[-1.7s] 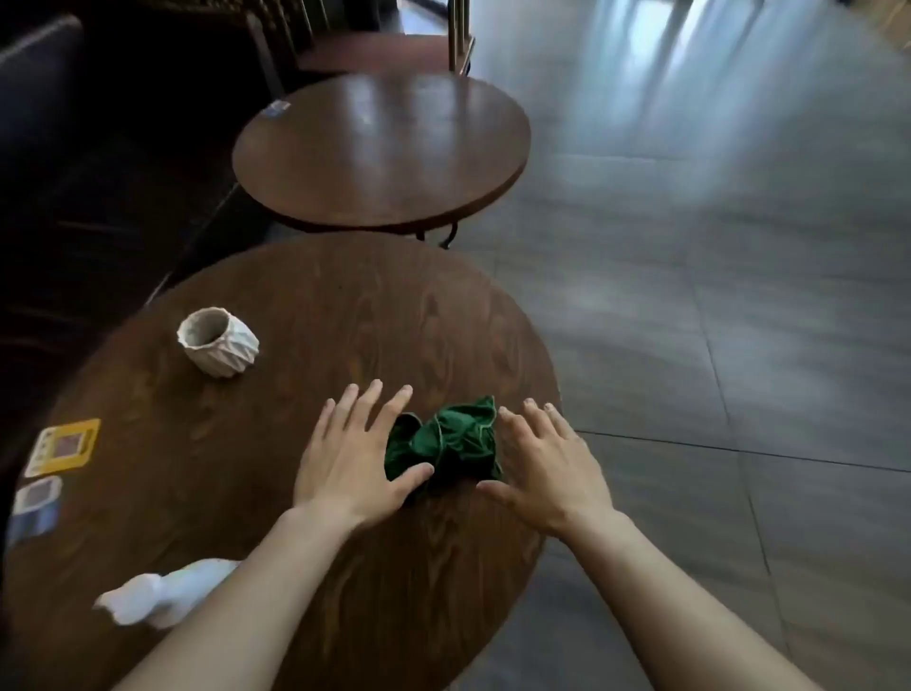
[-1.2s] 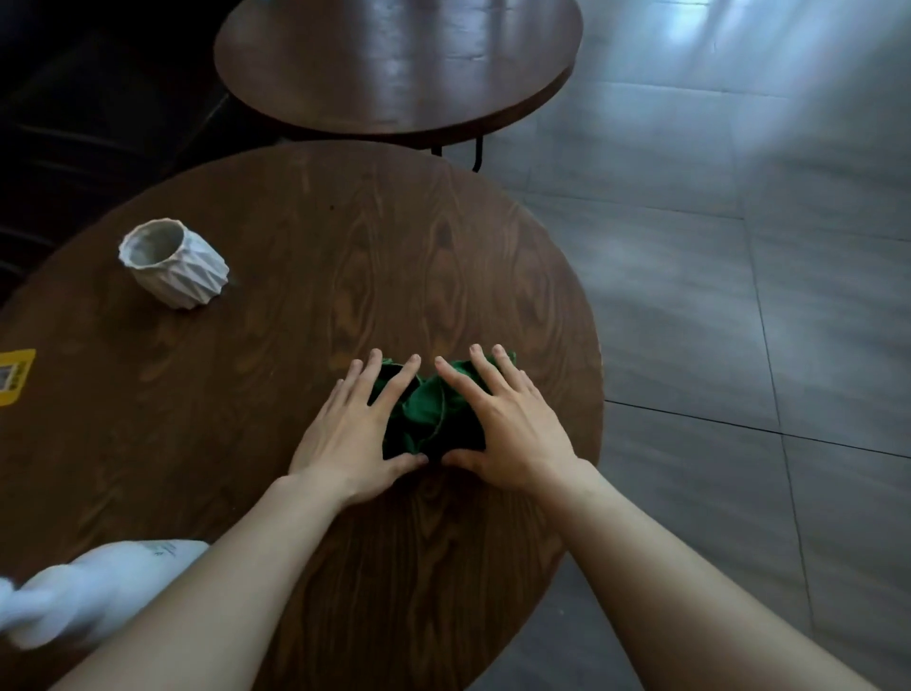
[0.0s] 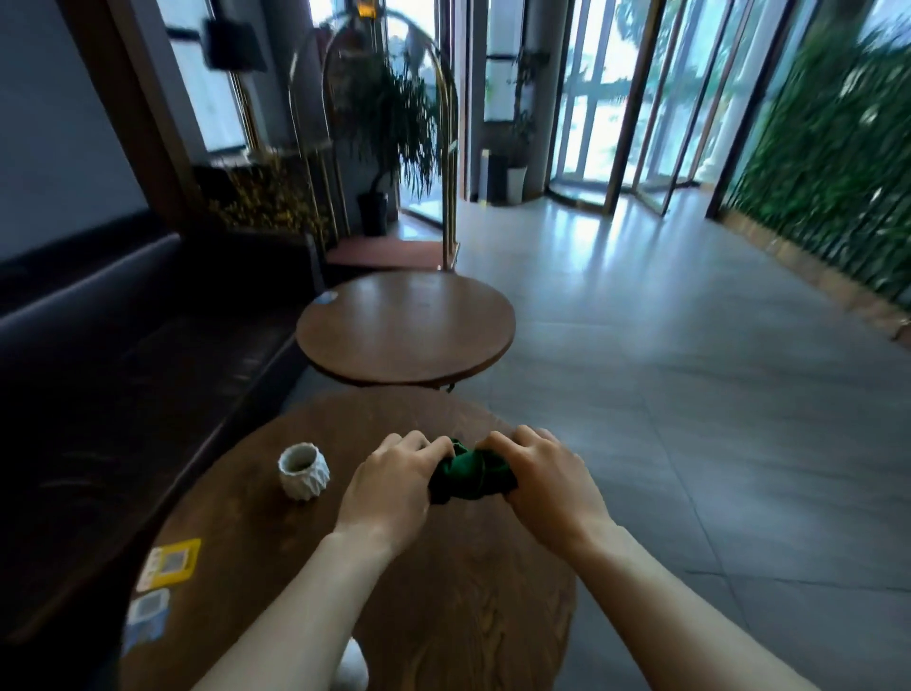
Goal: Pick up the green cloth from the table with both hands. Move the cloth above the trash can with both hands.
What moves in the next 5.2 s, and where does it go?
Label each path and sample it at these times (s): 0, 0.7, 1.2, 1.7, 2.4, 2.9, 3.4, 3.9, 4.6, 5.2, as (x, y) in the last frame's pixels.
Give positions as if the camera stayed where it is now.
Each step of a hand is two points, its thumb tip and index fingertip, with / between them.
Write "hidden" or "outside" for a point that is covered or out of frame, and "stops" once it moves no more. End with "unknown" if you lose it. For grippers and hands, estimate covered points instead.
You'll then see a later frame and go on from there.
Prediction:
green cloth: (468, 473) hidden hidden hidden hidden outside outside outside outside outside

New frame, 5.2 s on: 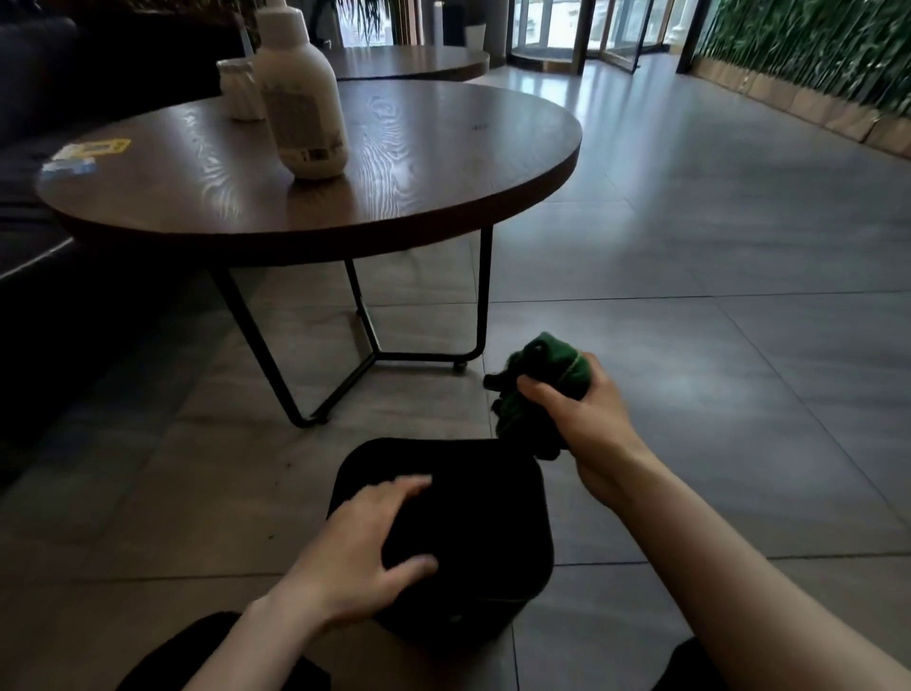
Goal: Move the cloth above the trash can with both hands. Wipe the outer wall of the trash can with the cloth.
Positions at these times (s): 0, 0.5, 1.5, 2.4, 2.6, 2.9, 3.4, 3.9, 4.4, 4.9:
green cloth: (538, 392) (594, 393) (446, 594) (454, 543) (472, 516) (458, 569) (452, 584) (465, 582) (476, 559) (603, 479)
black trash can: (448, 539) (444, 536) (464, 563) (467, 536) (466, 536) (466, 541) (474, 542) (476, 541) (471, 541) (461, 550)
left hand: (439, 563)/(438, 475) (421, 546)/(435, 535) (409, 453)/(418, 435) (426, 445)/(438, 425) (429, 447)/(440, 428) (429, 446)/(441, 427) (433, 450)/(446, 433) (433, 450)/(446, 433) (435, 448)/(447, 432) (421, 462)/(437, 451)
right hand: (521, 383)/(543, 357) (574, 391)/(596, 339) (439, 636)/(411, 619) (449, 580)/(427, 555) (471, 551)/(451, 520) (457, 605)/(431, 583) (451, 624)/(417, 609) (461, 618)/(431, 606) (473, 589)/(456, 577) (579, 448)/(600, 421)

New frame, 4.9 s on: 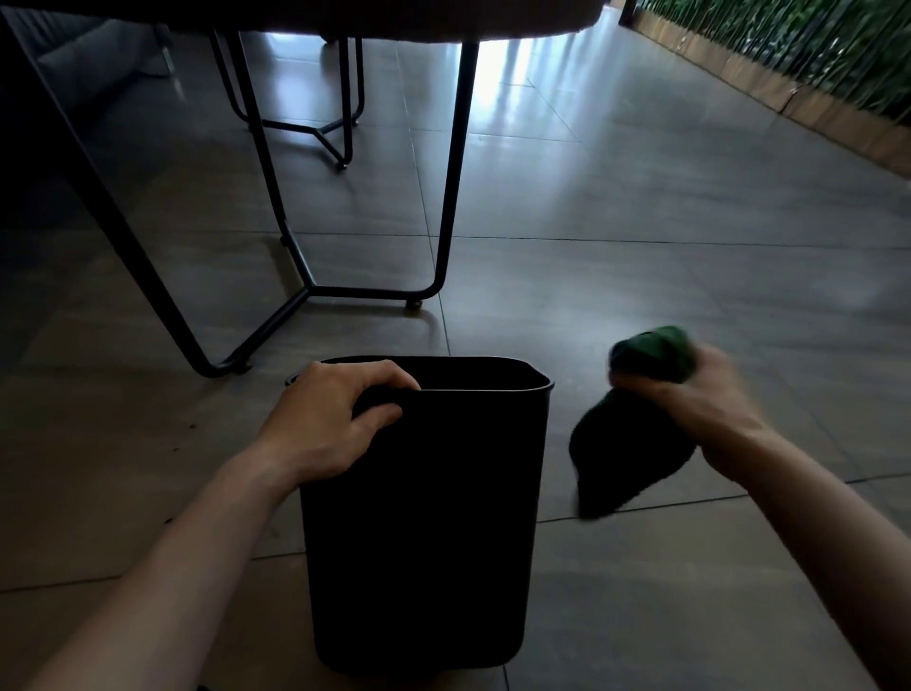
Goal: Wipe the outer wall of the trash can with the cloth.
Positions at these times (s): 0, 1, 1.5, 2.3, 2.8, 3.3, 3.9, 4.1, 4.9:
green cloth: (636, 420) (484, 370) (422, 445) (435, 395) (444, 377) (414, 370) (417, 487) (432, 531) (529, 399)
black trash can: (420, 513) (428, 501) (401, 496) (401, 496) (403, 489) (396, 490) (399, 485) (400, 487) (359, 512)
left hand: (396, 408)/(421, 391) (418, 420)/(422, 344) (365, 398)/(377, 339) (361, 400)/(367, 341) (357, 397)/(364, 337) (361, 392)/(368, 343) (361, 395)/(367, 338) (362, 399)/(367, 339) (280, 435)/(283, 385)
right hand: (606, 382)/(629, 350) (475, 382)/(439, 336) (395, 529)/(391, 445) (435, 440)/(413, 408) (445, 418)/(427, 382) (403, 414)/(391, 374) (404, 537)/(385, 520) (417, 582)/(400, 581) (507, 385)/(471, 336)

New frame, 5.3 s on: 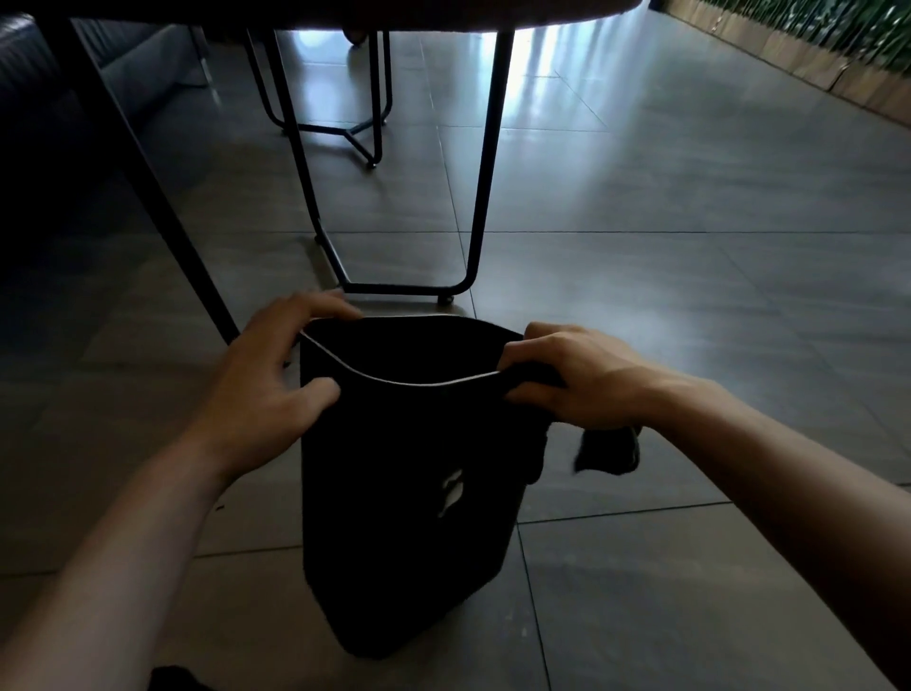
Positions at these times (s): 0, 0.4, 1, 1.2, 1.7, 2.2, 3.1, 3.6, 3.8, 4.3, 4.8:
green cloth: (558, 406) (544, 393) (419, 432) (413, 534) (440, 407) (395, 557) (431, 411) (434, 405) (421, 538) (448, 564) (459, 534)
black trash can: (413, 477) (450, 446) (451, 441) (456, 443) (469, 398) (466, 496) (463, 496) (462, 492) (467, 489) (466, 485) (470, 479)
left hand: (336, 383)/(359, 322) (396, 382)/(424, 338) (372, 381)/(399, 345) (384, 382)/(406, 349) (407, 364)/(431, 352) (399, 392)/(423, 378) (388, 386)/(424, 369) (396, 384)/(422, 369) stops
right hand: (503, 391)/(490, 372) (489, 351)/(473, 334) (415, 500)/(384, 460) (459, 547)/(392, 539) (453, 427)/(435, 421) (425, 586)/(385, 569) (452, 449)/(440, 420) (463, 409)/(450, 398) (442, 540)/(388, 524) (454, 534)/(415, 513) (446, 515)/(408, 491)

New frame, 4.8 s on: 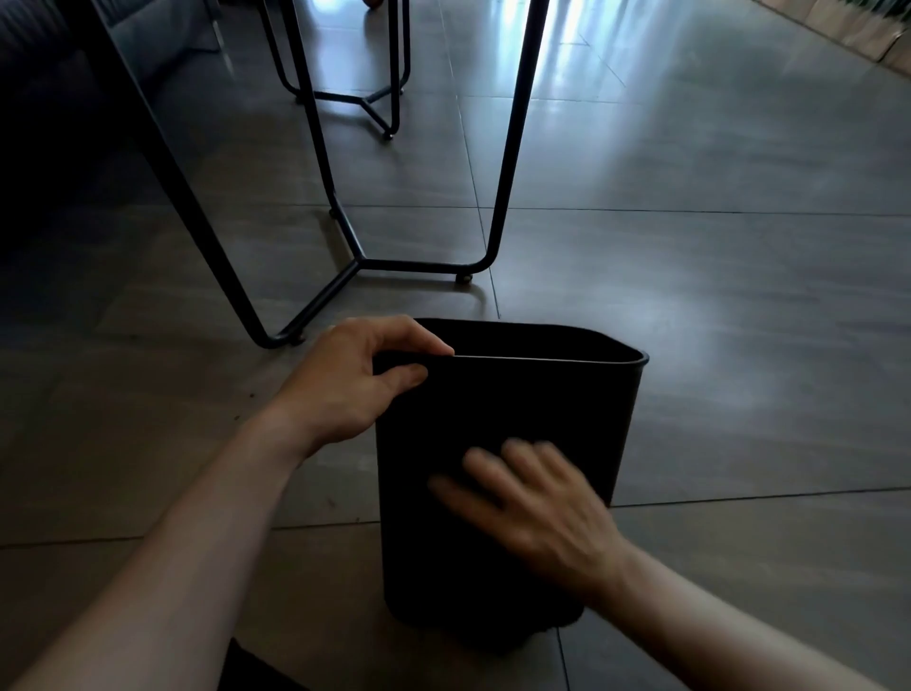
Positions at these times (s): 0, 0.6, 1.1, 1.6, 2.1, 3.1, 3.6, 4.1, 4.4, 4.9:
green cloth: (484, 527) (464, 416) (773, 366) (755, 419) (495, 473) (687, 412) (647, 419) (621, 348) (541, 342) (551, 358)
black trash can: (498, 470) (505, 474) (506, 478) (499, 487) (492, 472) (476, 493) (496, 487) (518, 492) (517, 495) (520, 478)
left hand: (422, 368)/(450, 353) (424, 372)/(456, 359) (433, 371)/(452, 358) (430, 393)/(442, 383) (437, 368)/(444, 354) (403, 393)/(416, 389) (377, 344)/(397, 324) (477, 399)/(501, 319) (478, 386)/(498, 317) (468, 373)/(499, 309)
right hand: (469, 505)/(431, 480) (467, 436)/(447, 390) (786, 356)/(773, 317) (729, 357)/(747, 349) (494, 477)/(480, 450) (665, 392)/(605, 342) (579, 386)/(577, 375) (590, 301)/(599, 246) (551, 349)/(548, 328) (568, 411)/(540, 375)

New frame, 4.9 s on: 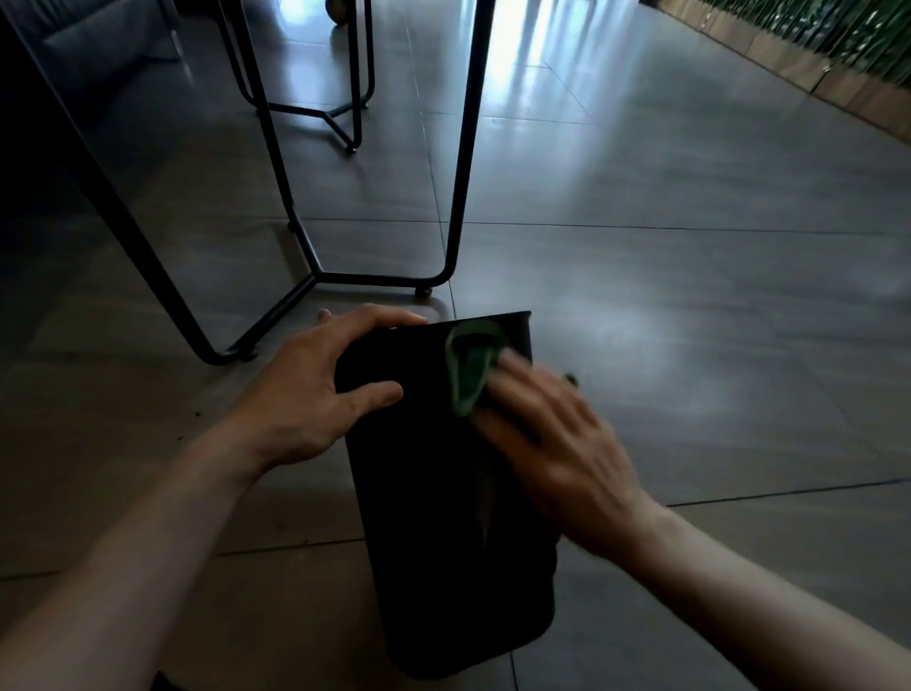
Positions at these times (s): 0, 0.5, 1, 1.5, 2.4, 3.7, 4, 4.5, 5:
green cloth: (484, 373) (471, 387) (455, 507) (524, 353) (460, 575) (522, 495) (552, 388) (563, 417) (508, 408)
black trash can: (448, 494) (458, 503) (455, 500) (453, 503) (456, 495) (456, 498) (461, 503) stops
left hand: (399, 390)/(427, 326) (408, 394)/(436, 334) (404, 398)/(432, 331) (403, 394)/(432, 331) (406, 390)/(430, 326) (404, 402)/(431, 335) (402, 404)/(432, 339) (409, 409)/(441, 344) (408, 408)/(441, 345)
right hand: (502, 425)/(472, 391) (481, 424)/(452, 393) (507, 516)/(452, 507) (486, 407)/(526, 330) (493, 591)/(457, 581) (537, 514)/(509, 495) (535, 381)/(529, 353) (542, 405)/(534, 382) (493, 458)/(488, 405)

